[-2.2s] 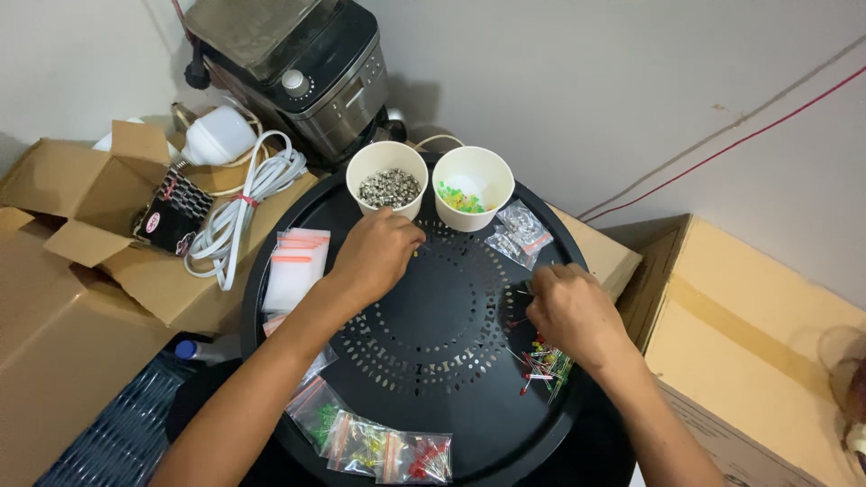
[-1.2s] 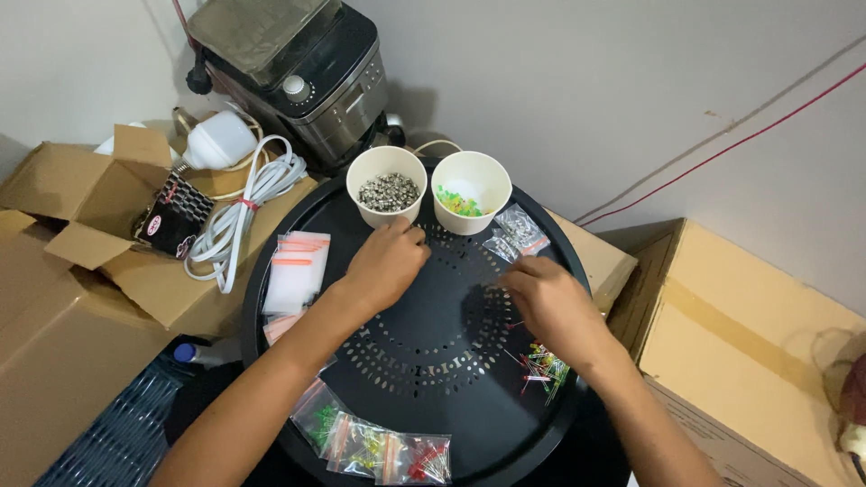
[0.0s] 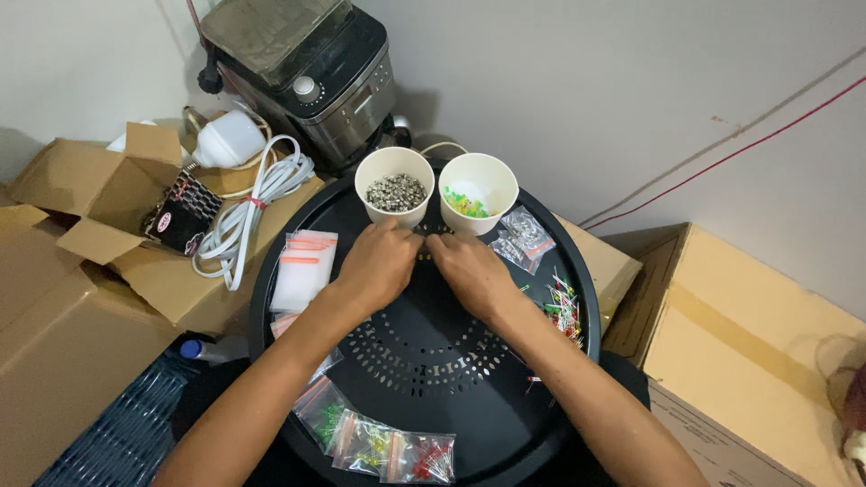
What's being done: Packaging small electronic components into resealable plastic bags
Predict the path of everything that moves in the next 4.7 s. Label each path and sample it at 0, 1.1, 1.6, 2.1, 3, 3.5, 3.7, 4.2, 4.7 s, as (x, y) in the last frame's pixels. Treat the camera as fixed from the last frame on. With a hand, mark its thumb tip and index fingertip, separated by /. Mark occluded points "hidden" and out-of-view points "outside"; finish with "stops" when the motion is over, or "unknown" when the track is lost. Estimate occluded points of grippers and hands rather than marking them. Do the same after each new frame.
yellow LED: hidden hidden hidden (508, 320) (446, 254) stops
yellow LED: hidden hidden hidden hidden hidden hidden (495, 297) (466, 275) (455, 257)
right hand: (448, 254)/(437, 253) (546, 344)/(546, 346) (537, 352)/(542, 350) (499, 316)/(493, 310) (450, 263)/(446, 256) (500, 314)/(502, 314) (502, 316)/(508, 317) (469, 287)/(470, 269) (458, 265)/(455, 253)

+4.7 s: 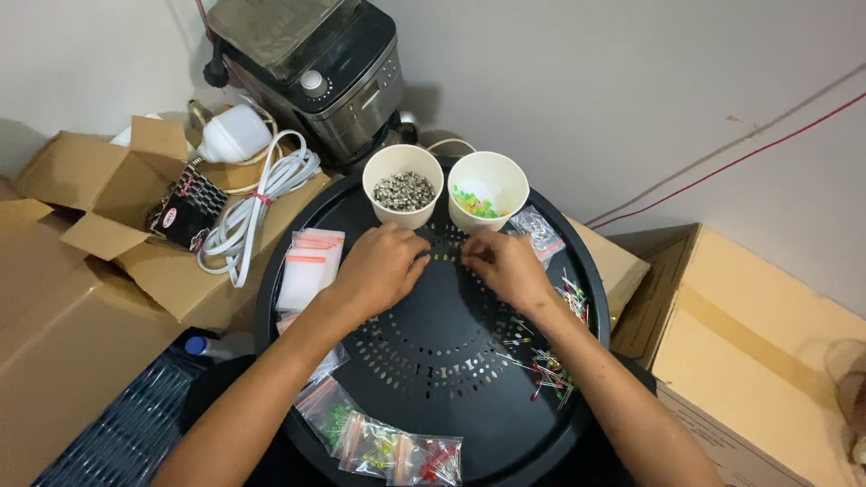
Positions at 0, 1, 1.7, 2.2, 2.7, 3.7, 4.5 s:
yellow LED: hidden (506, 304) (468, 268) stops
yellow LED: hidden hidden hidden hidden hidden (567, 290) (481, 271)
left hand: (424, 257)/(426, 250) (427, 260)/(427, 254) (420, 259)/(421, 250) (415, 259)/(417, 251) (431, 264)/(431, 256) (426, 263)/(427, 255) (409, 267)/(410, 252)
right hand: (465, 264)/(462, 252) (519, 331)/(520, 328) (482, 270)/(482, 272) (490, 268)/(483, 267) (592, 309)/(583, 304) (577, 287)/(578, 284) (492, 274)/(487, 277)

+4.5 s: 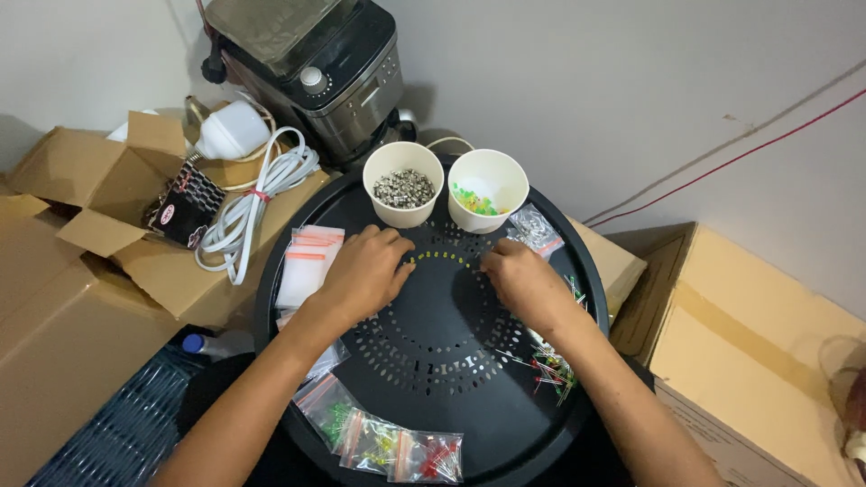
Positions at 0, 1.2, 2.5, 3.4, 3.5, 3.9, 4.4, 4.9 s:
green LED: hidden hidden (512, 307) (495, 282) (477, 272) (476, 275) (487, 286) hidden
small long-legged LED: hidden hidden hidden hidden hidden hidden (507, 351) (507, 323)
left hand: (409, 264)/(410, 249) (412, 263)/(416, 241) (477, 311)/(483, 293) (486, 276)/(488, 276) (474, 267)/(477, 271) (473, 276)/(468, 284) (469, 287)/(484, 290) (508, 313)/(515, 300)
right hand: (492, 271)/(486, 273) (517, 286)/(513, 283) (513, 321)/(521, 315) (534, 293)/(543, 286) (538, 295)/(546, 290) (537, 318)/(537, 311) (517, 355)/(514, 359) (522, 348)/(517, 346)

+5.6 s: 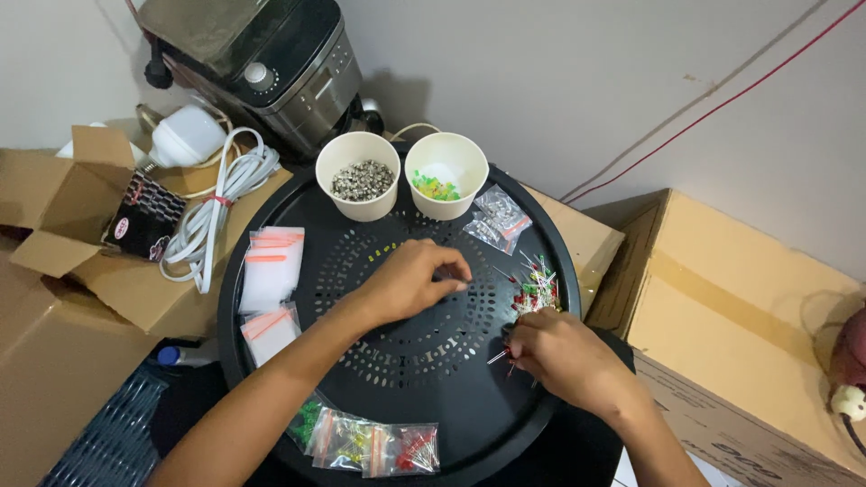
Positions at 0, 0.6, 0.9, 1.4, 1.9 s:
small long-legged LED: hidden hidden hidden (521, 356) (478, 287)
left hand: (463, 288)/(468, 279) (454, 282)/(456, 276) (450, 276)/(455, 274) (449, 279)/(454, 279) (429, 285)/(461, 270)
right hand: (512, 358)/(521, 359) (534, 389)/(542, 371) (533, 377)/(540, 375) (529, 369)/(531, 364) (486, 294)/(479, 290)

